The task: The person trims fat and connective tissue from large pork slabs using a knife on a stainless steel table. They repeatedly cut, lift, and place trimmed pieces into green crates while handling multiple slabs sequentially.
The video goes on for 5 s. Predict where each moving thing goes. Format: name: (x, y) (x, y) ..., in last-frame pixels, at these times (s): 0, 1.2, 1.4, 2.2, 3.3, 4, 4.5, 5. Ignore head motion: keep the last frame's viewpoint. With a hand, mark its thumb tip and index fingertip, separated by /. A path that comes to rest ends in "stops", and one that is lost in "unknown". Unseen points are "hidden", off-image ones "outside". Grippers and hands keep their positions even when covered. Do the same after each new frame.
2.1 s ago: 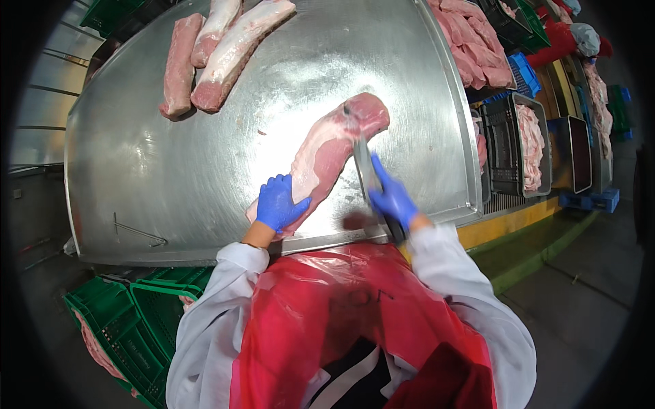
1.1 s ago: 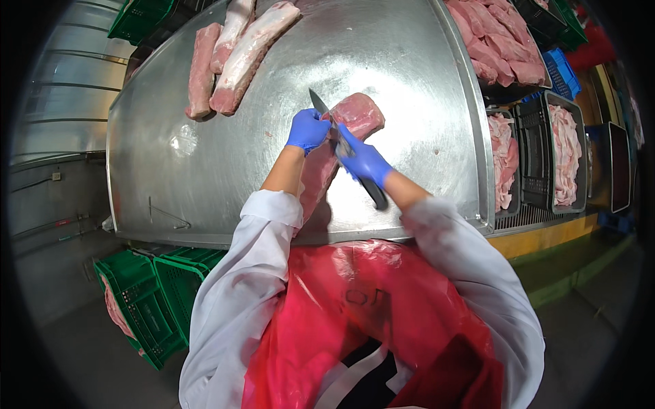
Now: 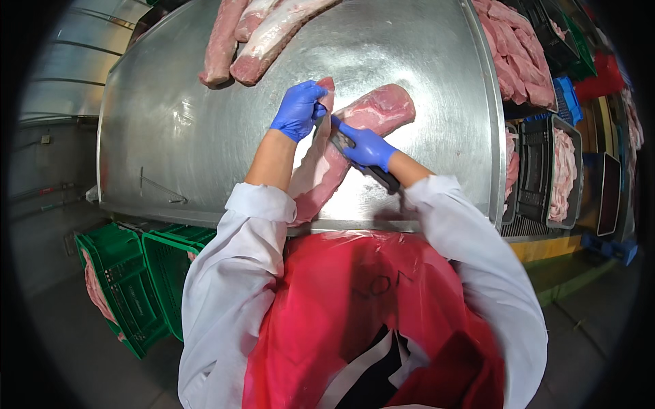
black-handled butcher knife: (350, 149) (351, 198) (380, 197) (301, 180) (257, 214) (390, 107) (405, 198) (418, 147)
pink pork loin: (338, 151) (330, 153) (330, 153) (330, 152) (313, 160) (320, 155) (339, 163) (354, 154)
strip of pork trimming: (321, 118) (241, 141) (250, 176) (276, 190) (184, 232) hidden hidden hidden
left hand: (322, 90)/(319, 95) (205, 124)/(204, 124) (204, 180)/(195, 177) (276, 171)/(269, 160) (148, 240)/(141, 218) (254, 201)/(238, 184) (318, 204)/(302, 193) (360, 122)/(352, 124)
right hand: (349, 153)/(338, 120) (366, 208)/(349, 185) (383, 209)/(370, 178) (304, 187)/(290, 161) (261, 213)/(237, 197) (387, 115)/(390, 87) (408, 208)/(403, 167) (415, 155)/(432, 122)

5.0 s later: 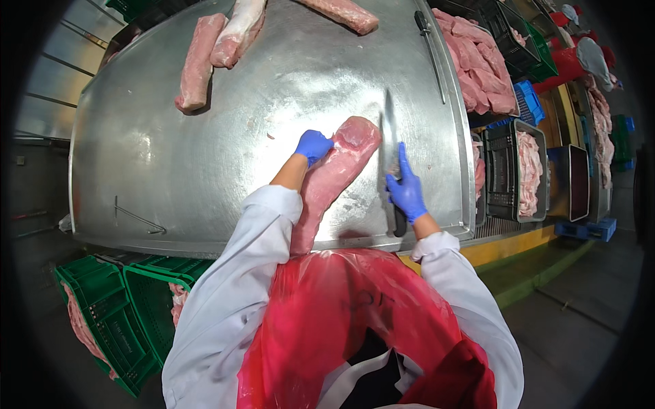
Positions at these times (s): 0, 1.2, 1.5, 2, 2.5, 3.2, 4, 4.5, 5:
black-handled butcher knife: (393, 166) (376, 226) (344, 148) (321, 194) (310, 234) (239, 241) (312, 181) (306, 172) (340, 229)
pink pork loin: (330, 176) (312, 187) (312, 185) (302, 200) (289, 199) (289, 199) (289, 199) (292, 190) hidden
strip of pork trimming: hidden (291, 152) (299, 158) (299, 163) (246, 179) (152, 299) (180, 362) (187, 339) hidden
left hand: (334, 145)/(327, 147) (286, 141)/(283, 142) (299, 147)/(298, 141) (290, 143)/(291, 135) (211, 160)/(208, 146) (116, 351)/(102, 336) (134, 375)/(113, 369) (291, 206)/(275, 184) (244, 162)/(232, 154)
right hand: (390, 173)/(405, 142) (388, 237)/(373, 204) (343, 156)/(348, 125) (318, 194)/(305, 162) (307, 235)/(287, 210) (244, 243)/(221, 220) (316, 192)/(304, 172) (313, 181)/(304, 153) (353, 250)/(350, 218)

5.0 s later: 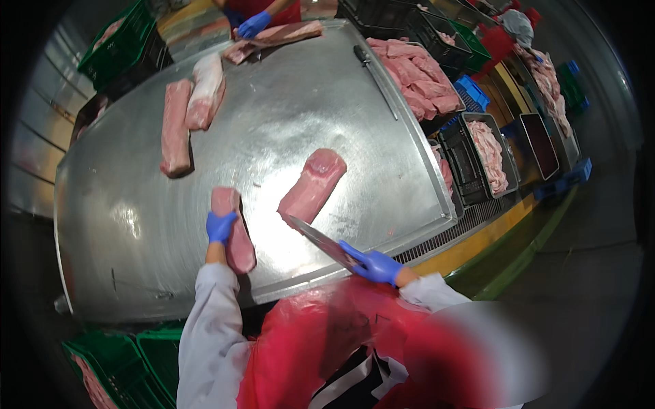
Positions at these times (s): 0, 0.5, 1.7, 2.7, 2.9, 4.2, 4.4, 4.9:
black-handled butcher knife: (338, 252) (430, 216) (459, 203) (403, 195) (396, 202) (417, 197) (422, 202) (340, 157)
long pork loin with fat cap: (176, 127) (176, 127) (176, 127) (175, 124) (174, 125) (299, 215) (310, 205) (295, 192)
half pork loin piece: (232, 230) (404, 78) hidden hidden hidden hidden hidden hidden
half pork loin piece: (312, 187) (312, 187) (408, 46) hidden hidden hidden hidden hidden
left hand: (235, 214)/(222, 210) (416, 48)/(395, 52) (444, 48)/(425, 36) (193, 147)/(168, 142) (184, 146)/(163, 143) (282, 184)/(265, 181) (313, 207)/(298, 174) (302, 169)/(291, 139)
right hand: (355, 267)/(345, 239) (431, 234)/(440, 206) (460, 217)/(466, 197) (409, 216)/(410, 186) (401, 226)/(404, 195) (420, 216)/(426, 186) (425, 220)/(430, 192) (340, 164)/(342, 143)

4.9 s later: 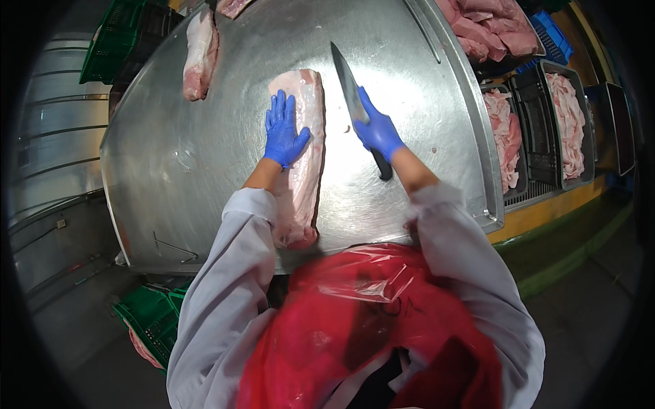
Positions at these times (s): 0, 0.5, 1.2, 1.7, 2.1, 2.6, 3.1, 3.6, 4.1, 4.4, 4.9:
black-handled butcher knife: (359, 112) (341, 139) (326, 135) (368, 251) (460, 234) (457, 154) (300, 158) (316, 149) (309, 154) (273, 141) (327, 208)
long pork loin with fat cap: (301, 158) (300, 159) (296, 153) (301, 144) (304, 153) (301, 153) (299, 163) (299, 163) (288, 179) (267, 167) (276, 158)
strip of pork trimming: hidden hidden hidden hidden hidden (352, 157) (150, 264) hidden hidden hidden hidden
left hand: (308, 130)/(290, 96) (313, 130)/(295, 94) (310, 155)/(293, 119) (311, 131)/(279, 101) (284, 133)/(287, 128) (346, 154)/(351, 154) (132, 266)/(129, 249) (243, 206)/(226, 197) (264, 224)/(270, 225) (294, 207)/(303, 201) (324, 202)/(333, 196)
right hand: (357, 124)/(363, 92) (338, 139)/(338, 108) (320, 140)/(324, 105) (374, 265)/(372, 234) (455, 252)/(477, 218) (453, 174)/(466, 134) (304, 168)/(292, 131) (319, 159)/(314, 123) (313, 162)/(305, 130) (283, 149)/(261, 121) (359, 228)/(332, 206)

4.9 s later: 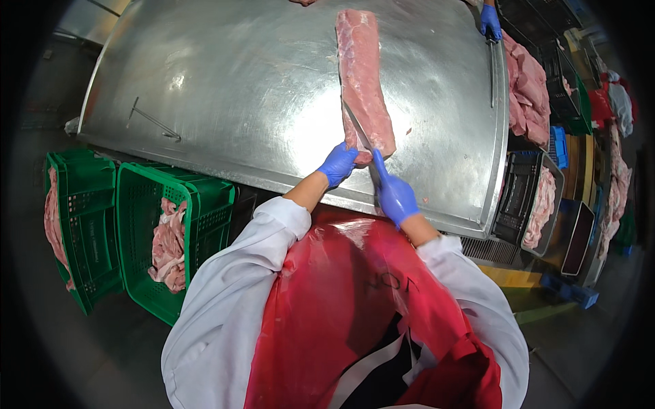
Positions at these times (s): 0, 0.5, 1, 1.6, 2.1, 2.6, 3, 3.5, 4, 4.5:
black-handled butcher knife: (368, 151) (365, 139) (369, 147) (362, 150) (383, 111) (326, 131) (297, 112) (256, 188) (412, 171) (466, 219)
long pork loin with fat cap: (362, 84) (361, 82) (352, 84) (331, 78) (335, 106) (335, 106) (335, 106) (335, 106) (335, 106) (361, 118)
long strip of pork trimming: (356, 151) (353, 135) (341, 127) (380, 118) (419, 131) (418, 109) (390, 66) (61, 173) hidden hidden
left hand: (361, 148)/(368, 149) (357, 140)/(365, 142) (344, 143)/(333, 135) (403, 145)/(402, 137) (458, 186)/(454, 178) (487, 170)/(485, 156) (517, 127)/(503, 103) (75, 190)/(70, 157) (204, 197)/(174, 176) (320, 128)/(323, 121)
right hand: (384, 183)/(376, 151) (376, 175)/(372, 140) (371, 178)/(378, 144) (344, 181)/(360, 164) (373, 117)/(372, 117) (319, 139)/(347, 110) (287, 128)/(313, 100) (270, 196)/(248, 168) (412, 194)/(422, 157) (456, 233)/(476, 211)

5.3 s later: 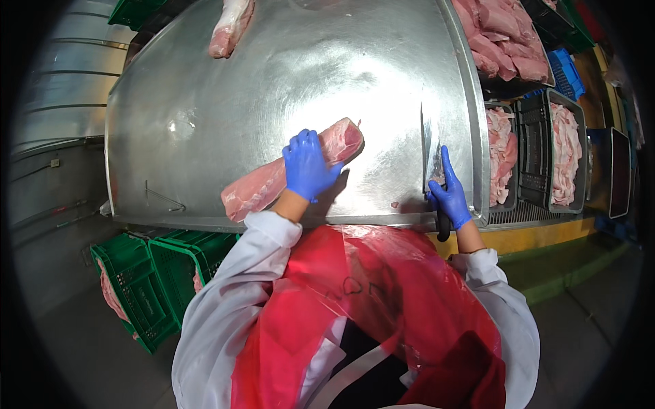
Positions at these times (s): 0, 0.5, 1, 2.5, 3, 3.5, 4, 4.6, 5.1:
black-handled butcher knife: (433, 169) (429, 157) (359, 126) (284, 154) (300, 199) (269, 175) (251, 165) (233, 200) (200, 205)
long pork loin with fat cap: (290, 172) (267, 147) (258, 136) stops
strip of pork fat: hidden hidden hidden (258, 117) (222, 146) (238, 160) (224, 153) (191, 176) (321, 106)
left hand: (329, 155)/(316, 140) (287, 154)/(272, 124) (275, 139)/(262, 119) (254, 107)/(255, 111) (195, 137)/(195, 136) (242, 156)/(239, 153) (241, 138)/(237, 134) (205, 151)/(197, 149) (459, 162)/(465, 121)
right hand: (432, 183)/(446, 148) (428, 173)/(438, 138) (357, 142)/(365, 106) (283, 157)/(277, 126) (307, 205)/(295, 176) (273, 187)/(266, 161) (254, 175)/(253, 159) (236, 209)/(232, 183) (220, 214)/(211, 189)

